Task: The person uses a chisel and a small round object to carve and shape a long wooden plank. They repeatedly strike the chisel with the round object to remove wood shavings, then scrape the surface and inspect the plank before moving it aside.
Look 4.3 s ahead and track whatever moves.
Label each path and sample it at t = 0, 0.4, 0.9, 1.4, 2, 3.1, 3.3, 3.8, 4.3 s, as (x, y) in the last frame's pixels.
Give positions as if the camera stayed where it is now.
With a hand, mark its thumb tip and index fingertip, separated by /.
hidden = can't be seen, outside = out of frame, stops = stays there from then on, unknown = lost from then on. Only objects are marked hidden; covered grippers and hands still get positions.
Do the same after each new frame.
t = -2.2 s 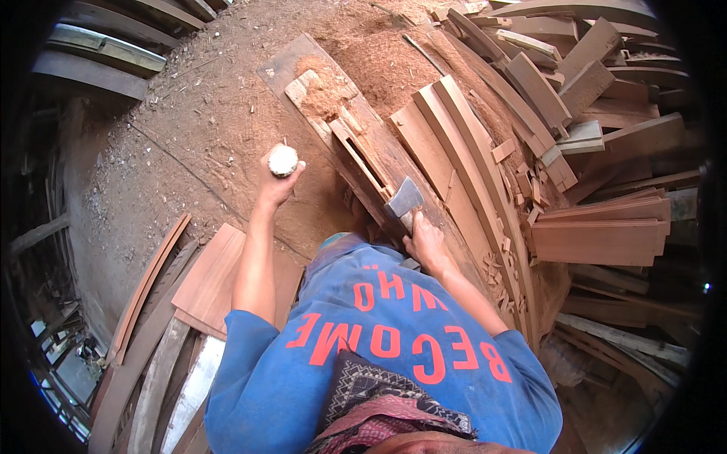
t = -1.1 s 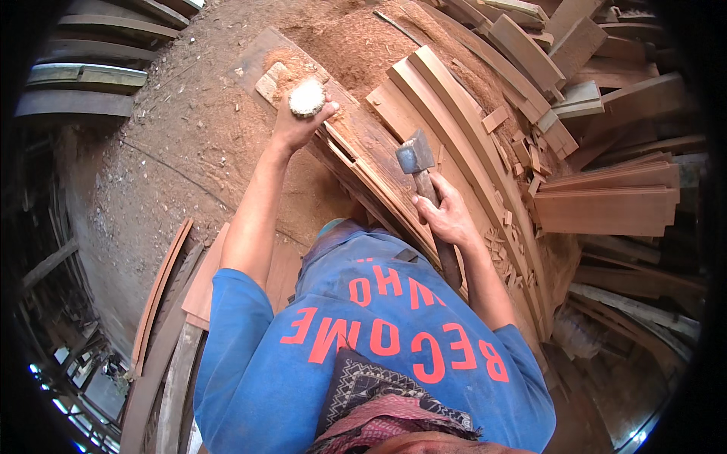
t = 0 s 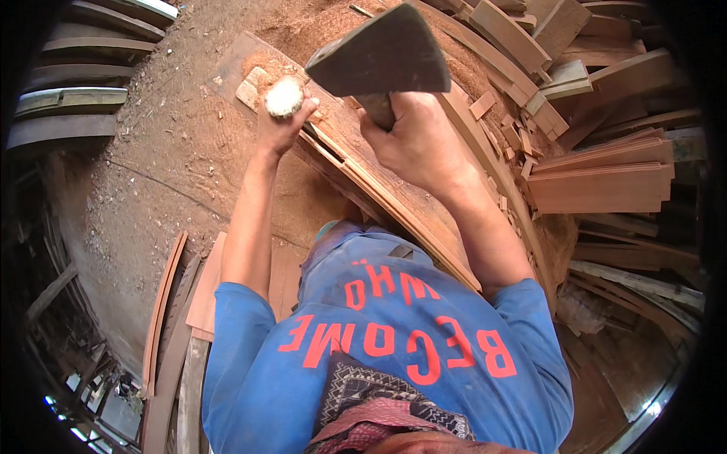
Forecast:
chisel with frayed wooden handle: (285, 102) (301, 104) (312, 128) (294, 109) (307, 125) (281, 110) (284, 120) (263, 115) (302, 114)
hatchet with dark handle: (381, 96) (408, 111) (364, 122) (392, 111) (379, 120) (401, 149) (395, 141) (359, 137) (399, 129)
left hand: (319, 105)/(305, 93) (321, 109)/(315, 104) (334, 127)/(325, 107) (325, 109)/(315, 103) (330, 130)/(323, 110) (311, 109)/(300, 104) (315, 121)/(305, 115) (286, 108)/(283, 102) (332, 117)/(320, 111)
right hand: (371, 120)/(379, 115) (400, 124)/(400, 106) (369, 138)/(376, 140) (383, 123)/(385, 108) (364, 133)/(366, 129) (399, 166)/(405, 161) (396, 164)/(404, 164) (369, 156)/(371, 151) (399, 149)/(399, 142)

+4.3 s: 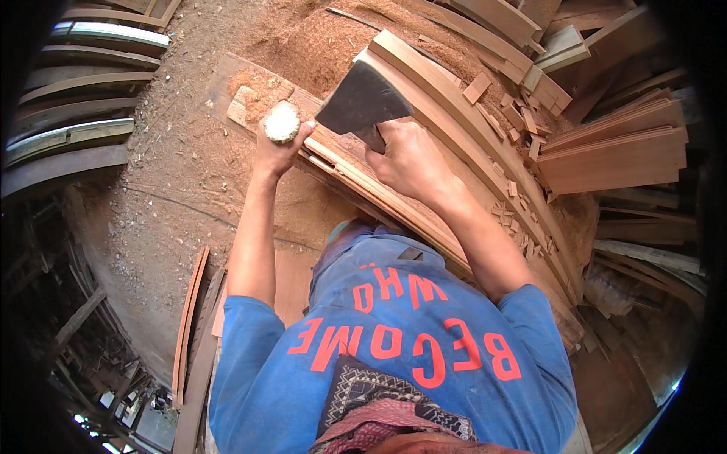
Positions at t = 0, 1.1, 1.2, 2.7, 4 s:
chisel with frayed wooden handle: (283, 126) (265, 127) (266, 128) (255, 130) (249, 135)
hatchet with dark handle: (373, 127) (369, 139) (369, 140) (371, 152) (429, 200)
left hand: (312, 124)/(301, 120) (292, 123)/(281, 117) (294, 124)/(282, 119) (269, 121)/(260, 120) (243, 121)/(234, 126)
right hand: (375, 148)/(376, 140) (376, 160)/(382, 162) (374, 160)/(382, 163) (372, 175)/(370, 157) (408, 216)/(411, 193)

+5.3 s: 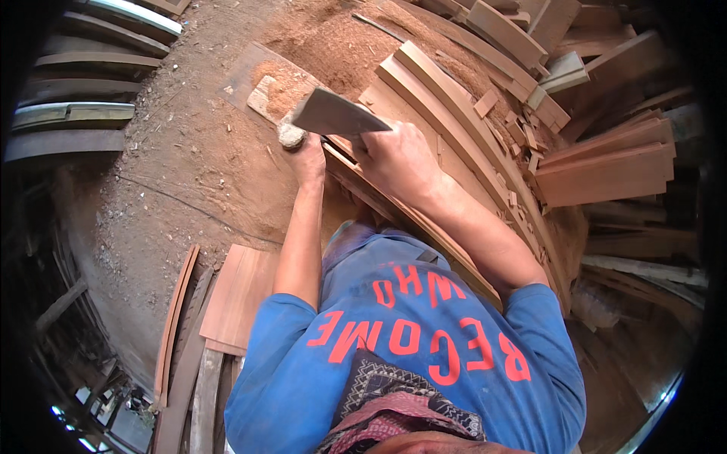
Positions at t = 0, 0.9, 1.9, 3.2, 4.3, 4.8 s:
chisel with frayed wooden handle: (295, 136) (398, 195) (493, 198) stops
hatchet with dark handle: (356, 134) (468, 229) (504, 209) stops
long grooved plank with mortises: (415, 224) (415, 224) (415, 224) (443, 241) (533, 244) (528, 268)
left hand: (315, 121)/(302, 117) (435, 227)/(451, 211) (400, 264)/(398, 243) (455, 235)/(430, 234) (506, 283)/(527, 252) (501, 288)/(517, 265)
right hand: (358, 143)/(359, 134) (454, 231)/(453, 223) (500, 211)/(498, 200) (534, 317)/(523, 316) (595, 377)/(602, 362) (588, 389)/(597, 375)

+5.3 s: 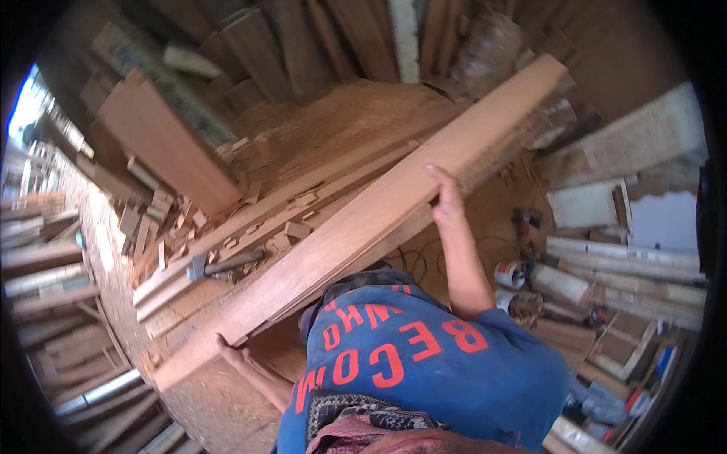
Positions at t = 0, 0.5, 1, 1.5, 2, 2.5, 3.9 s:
long grooved plank with mortises: (363, 221) (358, 252) (357, 241) (347, 252) (351, 257) (322, 249) outside
left hand: (213, 334)/(219, 327) (221, 326)/(226, 326) (215, 312)/(226, 313) (245, 314)/(263, 318) (264, 294)/(282, 301) (286, 282)/(288, 280) (373, 417)/(366, 409)
right hand: (428, 166)/(427, 162) (395, 213)/(394, 215) (388, 207)/(390, 213) (435, 181)/(436, 197) (429, 184)/(431, 196) (441, 149)/(435, 152) unknown

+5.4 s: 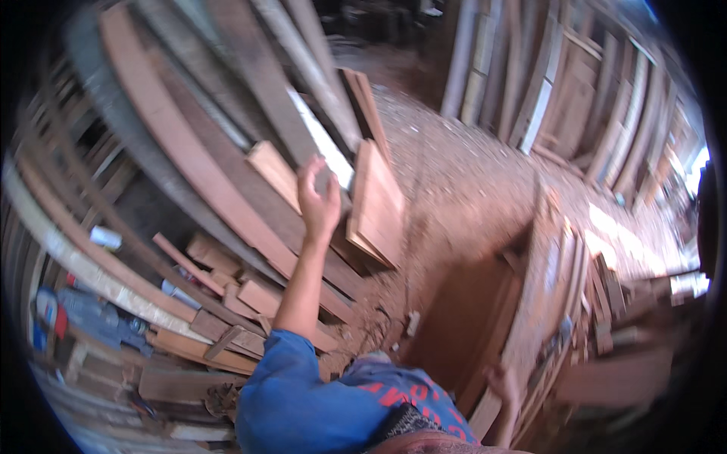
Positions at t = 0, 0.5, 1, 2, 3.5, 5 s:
chisel with frayed wooden handle: (559, 359) (559, 359) (559, 359) (559, 359) (559, 344) (527, 442)
hatchet with dark handle: (560, 338) (560, 338) (560, 338) (560, 338) (548, 362) (518, 448)
long grooved wooden plank: (570, 452) (570, 452) (570, 452) (570, 452) (570, 452) (566, 388)

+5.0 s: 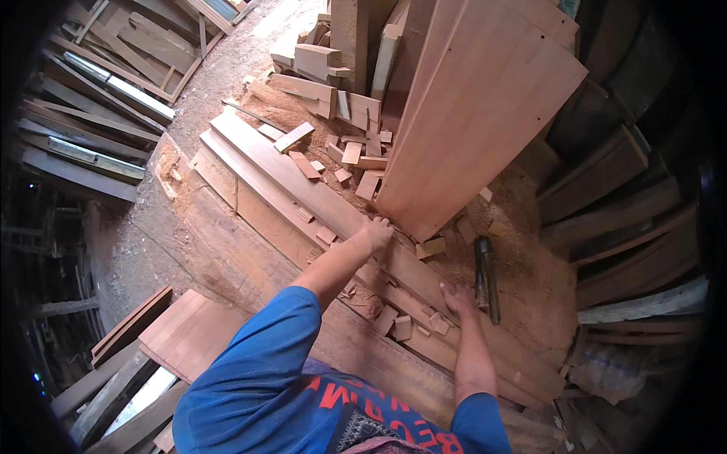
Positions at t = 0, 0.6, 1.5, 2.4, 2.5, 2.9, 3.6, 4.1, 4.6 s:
long grooved wooden plank: (398, 261) (400, 277) (416, 277) (421, 266) (420, 277) (394, 346) (376, 377) (400, 400) (391, 399)
left hand: (381, 246)/(388, 232) (379, 269)/(385, 259) (368, 251)/(385, 233) (387, 244)/(384, 240) (380, 249)/(379, 245) (327, 305)/(335, 300) (316, 340)/(318, 335) (311, 351)/(319, 344) (352, 380)/(355, 374)
right hand: (443, 286)/(458, 281) (452, 329)/(470, 314) (458, 331)/(478, 306) (482, 320)/(480, 312) (482, 327)/(480, 320) (462, 390)/(464, 380) (425, 405)/(429, 396) (419, 414)/(419, 408) (454, 432)/(453, 422)

